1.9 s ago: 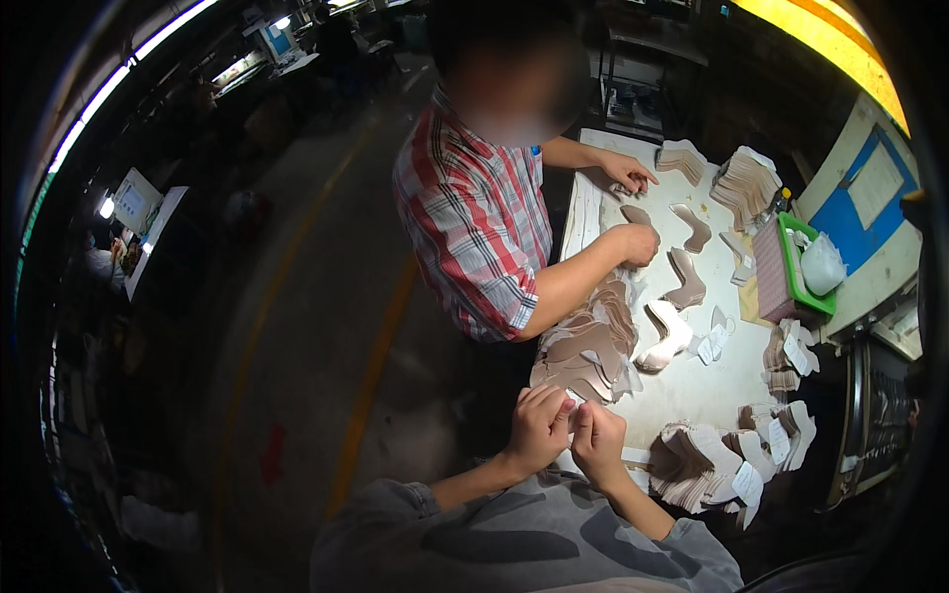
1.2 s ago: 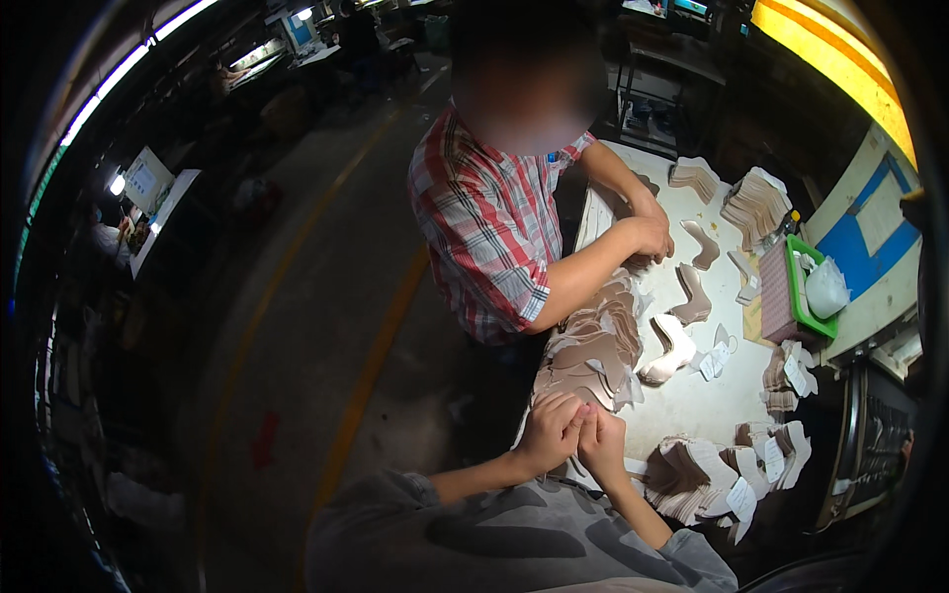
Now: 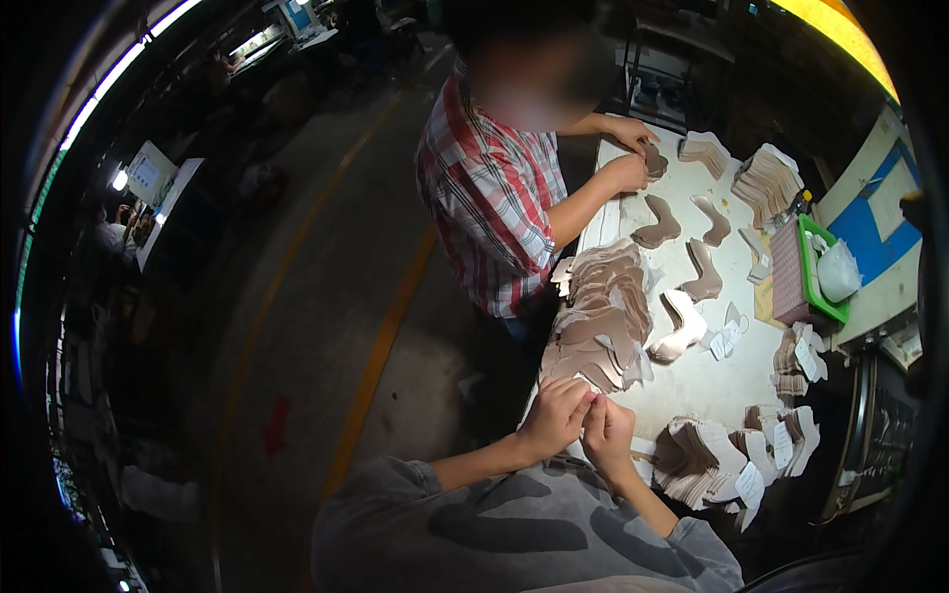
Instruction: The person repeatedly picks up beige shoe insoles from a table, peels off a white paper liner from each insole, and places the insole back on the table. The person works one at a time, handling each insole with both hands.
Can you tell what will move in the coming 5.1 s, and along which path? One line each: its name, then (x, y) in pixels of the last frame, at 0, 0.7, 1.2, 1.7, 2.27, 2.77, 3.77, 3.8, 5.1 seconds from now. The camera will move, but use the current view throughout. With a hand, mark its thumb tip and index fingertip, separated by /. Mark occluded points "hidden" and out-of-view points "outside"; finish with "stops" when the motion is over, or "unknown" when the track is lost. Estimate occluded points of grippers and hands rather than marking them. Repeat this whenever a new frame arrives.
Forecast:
beige curved insole piece with white backing: (592, 396) (582, 401) (596, 374) (600, 386) (593, 414) (599, 411) (603, 395) (603, 395) (605, 406)
left hand: (593, 395)/(581, 400) (583, 395)/(569, 403) (591, 369)/(583, 364) (595, 371)/(596, 368) (593, 395)/(599, 390) (595, 397)/(596, 389) (606, 379)/(598, 376) (606, 379)/(599, 377) (607, 390)/(593, 395)
right hand: (594, 396)/(585, 417) (580, 401)/(581, 420) (605, 382)/(609, 389) (612, 389)/(607, 394) (611, 401)/(602, 417) (613, 396)/(606, 416) (592, 410)/(608, 413) (590, 410)/(606, 413) (610, 393)/(612, 416)

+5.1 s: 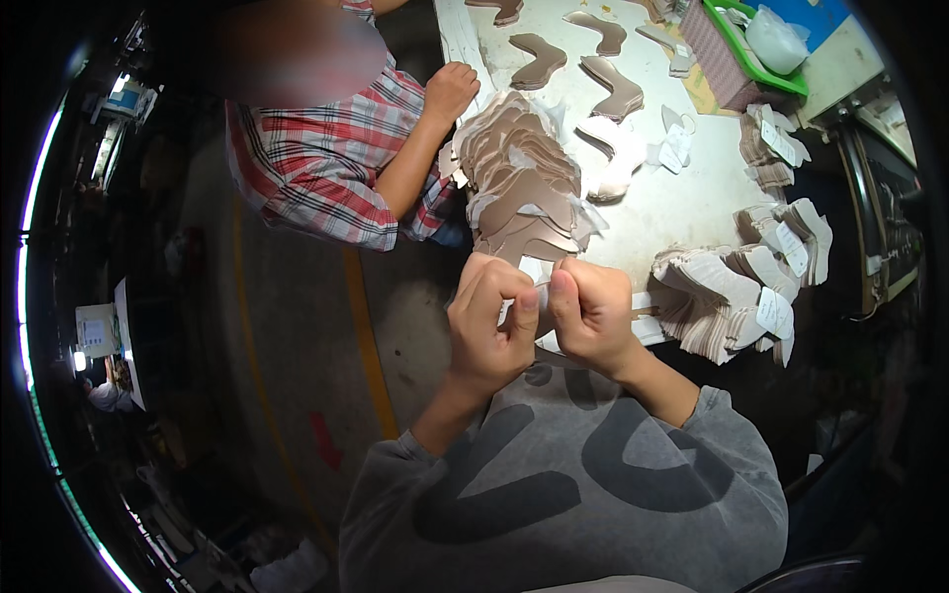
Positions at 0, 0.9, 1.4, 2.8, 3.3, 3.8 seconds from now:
beige curved insole piece with white backing: (543, 301) (524, 359) (529, 301) (532, 343) (519, 285) (540, 283)
left hand: (534, 282)/(522, 294) (518, 270)/(514, 285) (527, 271)/(520, 284) (537, 339)/(537, 309) (524, 276)/(512, 274) (536, 326)/(534, 327)
right hand: (538, 286)/(559, 308) (519, 276)/(532, 293) (529, 271)/(541, 291) (542, 327)/(503, 342) (538, 315)/(554, 330) (540, 328)/(553, 335)

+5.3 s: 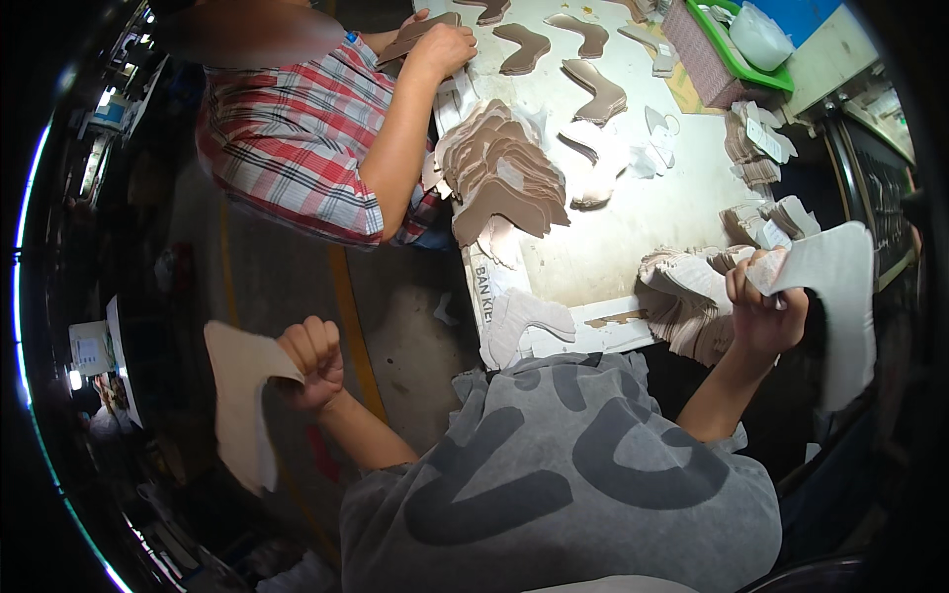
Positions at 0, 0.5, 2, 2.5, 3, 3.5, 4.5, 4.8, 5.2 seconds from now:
beige curved insole piece with white backing: (838, 282) (555, 266) (509, 202) stops
beige curved insole piece with white backing: (242, 388) (485, 217) hidden hidden hidden hidden hidden hidden hidden
beige curved insole piece with white backing: (504, 243) hidden (525, 303) (495, 312) (526, 345) (530, 359) (530, 352) (531, 373) (535, 403)
left hand: (286, 356)/(307, 372) (508, 259)/(499, 253) (505, 320)/(529, 313) (451, 300)/(491, 297) (515, 336)/(502, 338) (531, 341)/(516, 350) (534, 340)/(520, 337) (542, 369)/(525, 351) (535, 411)/(526, 371)
right hand: (779, 281)/(763, 291) (630, 300)/(625, 314) (565, 266)/(555, 262) (537, 349)/(534, 324) (534, 337)/(541, 338) (524, 340)/(542, 346) (537, 359)/(545, 357) (542, 382)/(552, 383) (541, 400)/(552, 410)

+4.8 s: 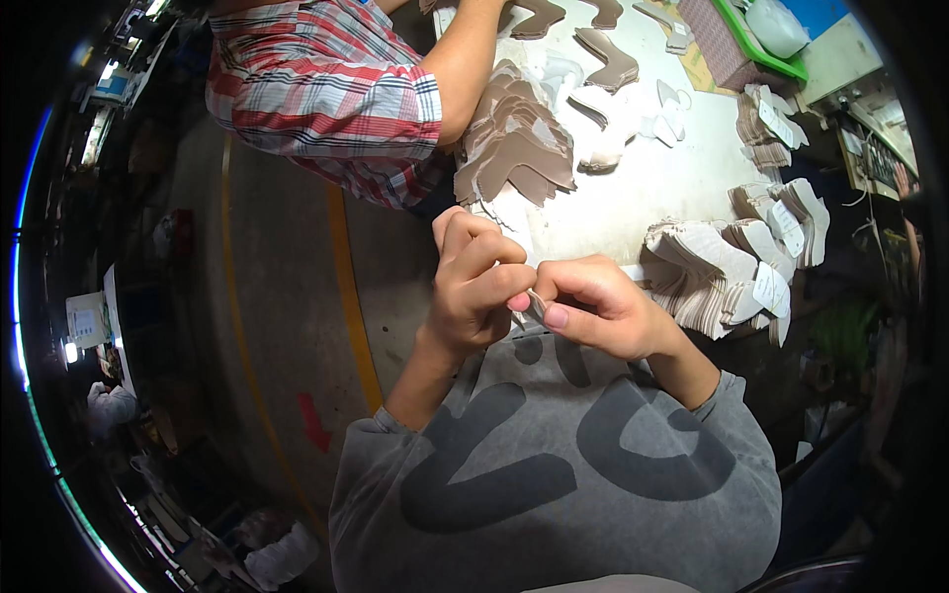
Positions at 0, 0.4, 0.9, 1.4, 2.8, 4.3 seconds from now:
beige curved insole piece with white backing: (534, 305) (537, 337) (530, 340) (519, 333) (525, 280) (524, 317)
left hand: (546, 299)/(528, 281) (537, 342)/(528, 301) (536, 343)/(525, 301) (522, 339)/(517, 295) (533, 245)/(509, 267) (537, 319)/(525, 281)
right hand: (546, 314)/(557, 322) (545, 331)/(556, 351) (534, 329)/(528, 351) (528, 318)/(488, 333) (514, 260)/(542, 281) (528, 289)/(495, 317)

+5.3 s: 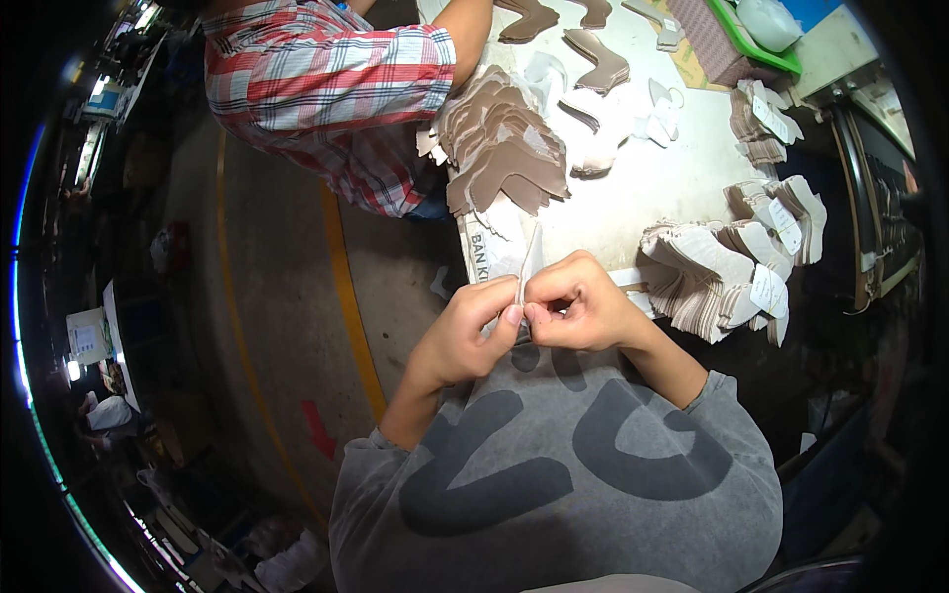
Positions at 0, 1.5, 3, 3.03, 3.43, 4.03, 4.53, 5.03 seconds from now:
beige curved insole piece with white backing: (528, 270) (552, 271) (506, 153) (503, 152) (505, 165) stops
beige curved insole piece with white backing: (522, 276) (435, 295) hidden hidden hidden hidden hidden hidden
beige curved insole piece with white backing: hidden hidden (511, 224) (511, 224) (523, 229) (518, 256) (488, 254) (466, 229)
left hand: (523, 306)/(525, 316) (363, 326)/(383, 332) (492, 280)/(470, 273) (498, 286)/(473, 277) (489, 296)/(466, 280) (495, 277)/(502, 259) (486, 269)/(438, 216) (498, 273)/(480, 224)
right hand: (530, 317)/(532, 325) (620, 247)/(593, 263) (550, 173)/(557, 189) (549, 173)/(560, 188) (545, 225)/(561, 227) (553, 269)/(542, 235) (527, 304)/(527, 270) (511, 323)/(514, 292)

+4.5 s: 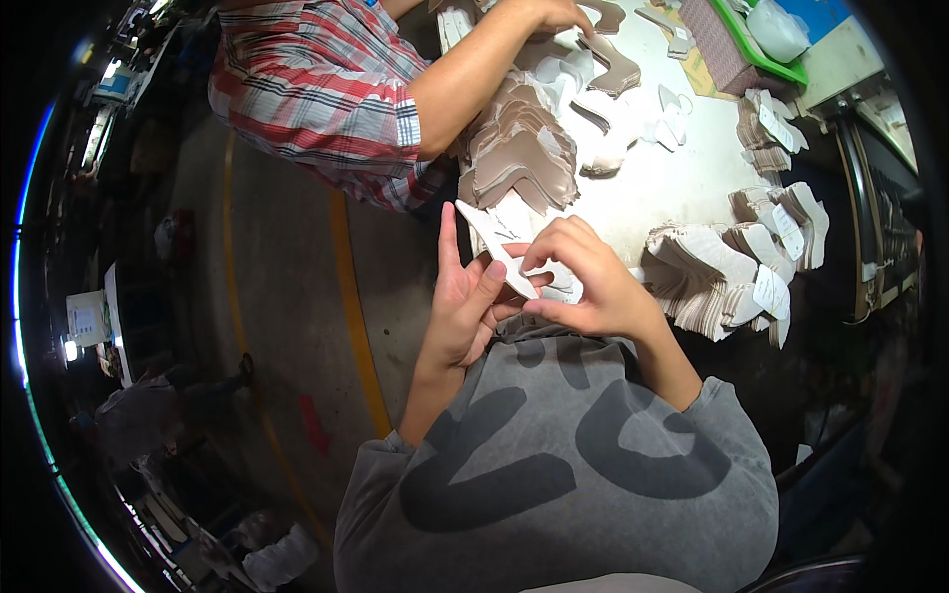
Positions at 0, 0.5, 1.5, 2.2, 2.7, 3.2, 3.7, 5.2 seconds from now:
beige curved insole piece with white backing: (497, 248) (476, 223) (504, 222) (511, 221) (528, 237) (528, 240) (522, 236) (525, 231)
left hand: (494, 262)/(448, 209) (506, 267)/(489, 219) (509, 275)/(525, 231) (518, 300)/(532, 235) (531, 331)/(544, 244) (528, 333)/(542, 244) (525, 328)/(536, 241) (508, 297)/(525, 272)
right hand: (533, 298)/(534, 264) (517, 316)/(520, 285) (525, 301)/(530, 299) (536, 313)/(540, 312) (535, 317)/(539, 322) (539, 315)/(544, 328) (535, 306)/(537, 317) (536, 295)/(541, 291)

